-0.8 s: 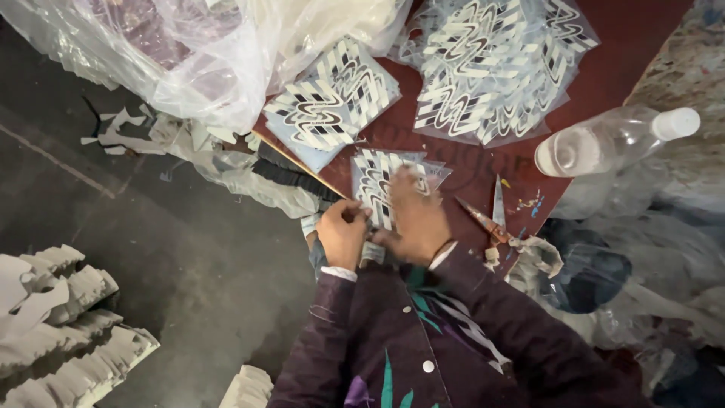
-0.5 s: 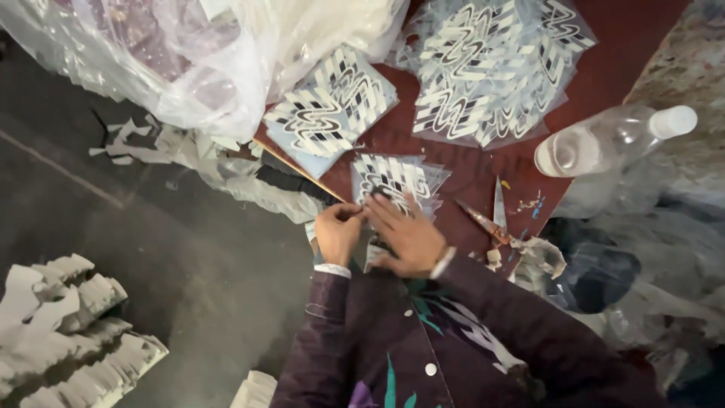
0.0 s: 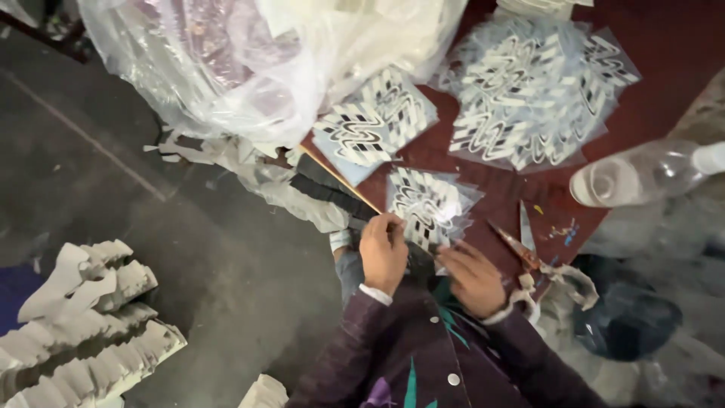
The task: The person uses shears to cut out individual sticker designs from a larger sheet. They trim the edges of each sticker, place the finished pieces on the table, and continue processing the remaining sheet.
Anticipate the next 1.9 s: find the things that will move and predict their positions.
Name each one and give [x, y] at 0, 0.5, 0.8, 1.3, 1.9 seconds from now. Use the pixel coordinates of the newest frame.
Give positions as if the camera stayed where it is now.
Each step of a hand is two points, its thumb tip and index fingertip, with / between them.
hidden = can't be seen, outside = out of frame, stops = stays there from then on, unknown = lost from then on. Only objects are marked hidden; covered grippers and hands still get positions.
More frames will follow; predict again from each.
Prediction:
clear sticker sheet with black-and-white zigzag pattern: [426, 211] [424, 203] [419, 200] [421, 196] [422, 209]
left hand: [394, 222]/[391, 218] [384, 212]/[375, 207] [391, 222]/[393, 216] stops
right hand: [447, 275]/[436, 260] [444, 230]/[445, 218] [401, 248]/[426, 197] [416, 271]/[422, 221] [433, 278]/[422, 262]

